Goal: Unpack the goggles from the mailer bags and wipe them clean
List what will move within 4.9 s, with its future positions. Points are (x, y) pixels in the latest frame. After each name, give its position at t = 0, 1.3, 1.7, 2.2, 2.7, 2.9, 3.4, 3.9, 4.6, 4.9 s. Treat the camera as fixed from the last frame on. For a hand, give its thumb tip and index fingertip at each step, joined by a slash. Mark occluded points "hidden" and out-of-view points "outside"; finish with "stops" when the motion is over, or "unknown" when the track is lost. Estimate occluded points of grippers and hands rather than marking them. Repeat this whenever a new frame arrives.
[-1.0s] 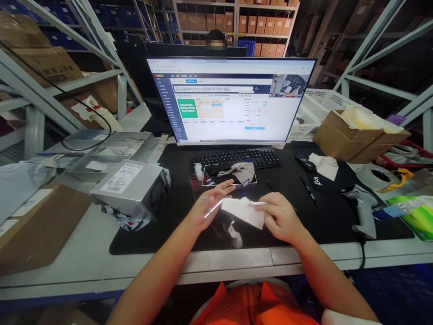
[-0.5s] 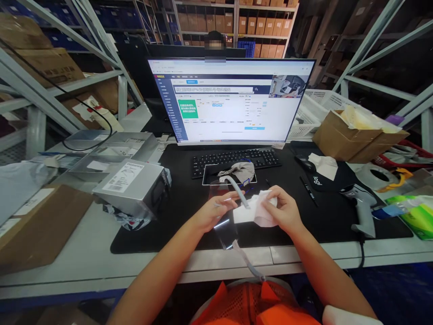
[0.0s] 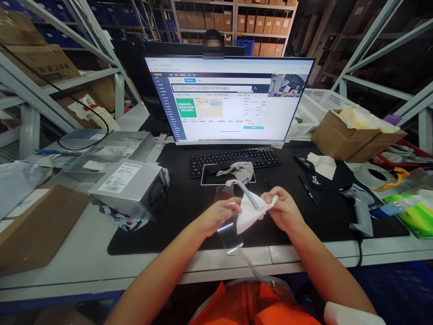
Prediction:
clear goggles with gray arms: (229, 224) (230, 218) (222, 193) (230, 192) (229, 196) (228, 197) (223, 194) (217, 201) (233, 216) (232, 211)
white wiping tissue: (253, 210) (246, 213) (303, 192) (243, 217) (292, 181) (237, 196) (241, 197) (263, 188) (246, 210) (244, 203)
left hand: (232, 214)/(242, 213) (231, 207)/(235, 199) (219, 190)/(214, 188) (224, 194)/(218, 192) (228, 197)/(220, 196) (232, 200)/(220, 197) (220, 190)/(216, 189) (213, 201)/(210, 188) (230, 209)/(234, 204) (230, 208)/(232, 200)
right hand: (267, 203)/(272, 195) (251, 209)/(244, 204) (305, 202)/(313, 189) (251, 219)/(240, 207) (287, 192)/(284, 182) (233, 222)/(222, 206) (250, 217)/(230, 208) (267, 190)/(260, 187) (253, 231)/(239, 228) (261, 205)/(250, 195)

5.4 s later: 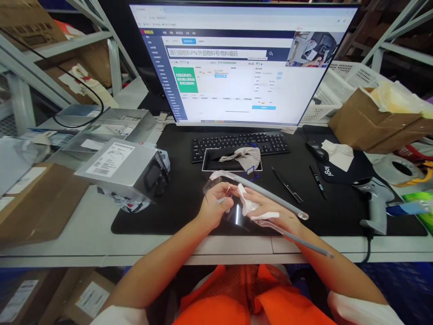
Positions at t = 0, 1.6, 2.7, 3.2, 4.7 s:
clear goggles with gray arms: (234, 204) (223, 204) (242, 225) (251, 219) (231, 196)
white wiping tissue: (252, 204) (275, 203) (257, 207) (258, 193) (246, 188)
left hand: (231, 200)/(235, 189) (221, 205)/(220, 183) (240, 211)/(246, 207) (250, 216)/(251, 203) (238, 193)/(235, 185)
right hand: (267, 216)/(250, 219) (275, 187)/(269, 189) (267, 187)/(256, 186) (258, 197)/(250, 186) outside

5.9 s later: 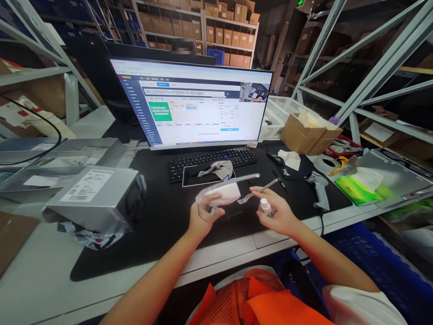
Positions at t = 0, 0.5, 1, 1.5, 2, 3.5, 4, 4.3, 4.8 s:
clear goggles with gray arms: (220, 203) (217, 196) (218, 204) (226, 198) (231, 196) (212, 199) (226, 202) (221, 196) (220, 191)
white wiping tissue: (225, 193) (216, 184) (218, 185) (220, 187) (222, 187) (223, 186) (232, 194) (266, 176) (232, 195)
small spray bottle with blue label: (266, 208) (277, 207) (266, 207) (264, 204) (255, 207) hidden (344, 188) stops
left hand: (224, 209)/(220, 197) (217, 201)/(214, 190) (217, 203)/(216, 189) (223, 202)/(219, 191) (226, 204)/(221, 193) (212, 202)/(217, 190) (220, 205)/(229, 196) (217, 198)/(224, 190) (220, 197)/(222, 189)
right hand: (261, 211)/(251, 195) (267, 206)/(263, 192) (259, 214)/(265, 195) (258, 213)/(255, 193) (253, 208)/(242, 193) (326, 184)/(330, 182) (235, 193)/(228, 191) (272, 179)/(266, 178) (239, 206)/(228, 189)

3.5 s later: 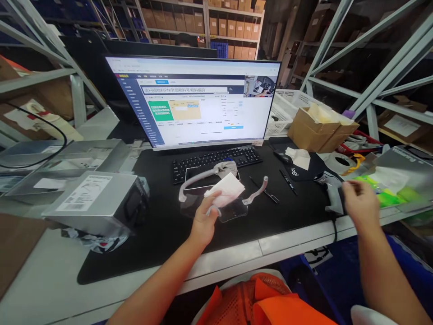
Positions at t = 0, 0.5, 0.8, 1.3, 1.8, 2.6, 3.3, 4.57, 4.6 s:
clear goggles with gray arms: (215, 204) (229, 208) (224, 201) (223, 194) (222, 193) (223, 195) (222, 198) (223, 210) (222, 211)
white wiping tissue: (226, 190) (236, 199) (273, 179) (236, 201) (227, 202) (230, 207) (235, 205) (230, 205) (231, 206)
left hand: (214, 209)/(220, 194) (223, 211)/(232, 200) (220, 204)/(227, 194) (223, 202)/(225, 193) (222, 202)/(222, 190) (224, 201)/(223, 192) (222, 204)/(221, 193) (217, 208)/(222, 194) (217, 207)/(221, 194)
right hand: (340, 185)/(345, 183) (239, 199)/(231, 195) (279, 183)/(273, 180) (244, 212)/(231, 194) (225, 219)/(219, 200) (234, 220)/(225, 207) (238, 219)/(223, 205) (240, 212)/(225, 214) (241, 211)/(226, 215)

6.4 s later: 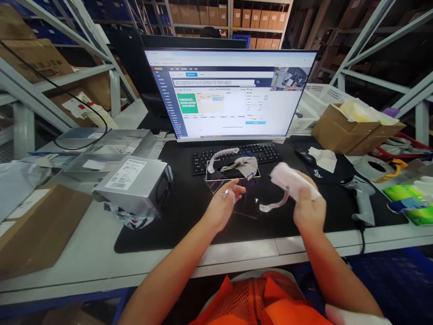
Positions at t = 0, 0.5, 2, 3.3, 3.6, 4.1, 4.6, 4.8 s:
clear goggles with gray arms: (235, 193) (241, 203) (262, 200) (264, 201) (266, 202) (264, 199) (264, 199) (258, 194)
white wiping tissue: (292, 181) (251, 197) (267, 214) (261, 205) (260, 207) (272, 206) (276, 199) (284, 207)
left hand: (232, 192)/(236, 181) (237, 198)/(243, 190) (251, 202)/(250, 195) (249, 207)/(248, 192) (251, 208)/(250, 199) (248, 203)/(248, 197) (249, 203)/(247, 196) (245, 200)/(241, 193)
right hand: (304, 190)/(293, 175) (257, 204)/(241, 195) (274, 207)/(259, 198) (274, 201)/(256, 199) (269, 203)/(256, 199) (284, 198)/(268, 191) (288, 196)/(275, 185) (296, 205)/(284, 194)

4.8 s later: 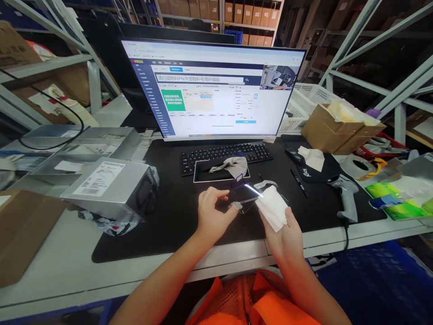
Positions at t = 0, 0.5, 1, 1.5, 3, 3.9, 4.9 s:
clear goggles with gray arms: (246, 195) (249, 198) (243, 198) (238, 198) stops
white wiping tissue: (273, 207) (265, 211) (281, 207) (258, 217) (247, 205) (247, 203) (248, 210)
right hand: (284, 204)/(272, 194) (274, 202)/(262, 195) (290, 202)/(281, 193) (267, 208)/(255, 205) (254, 197)/(239, 192) (254, 197)/(241, 191) (257, 202)/(244, 194)

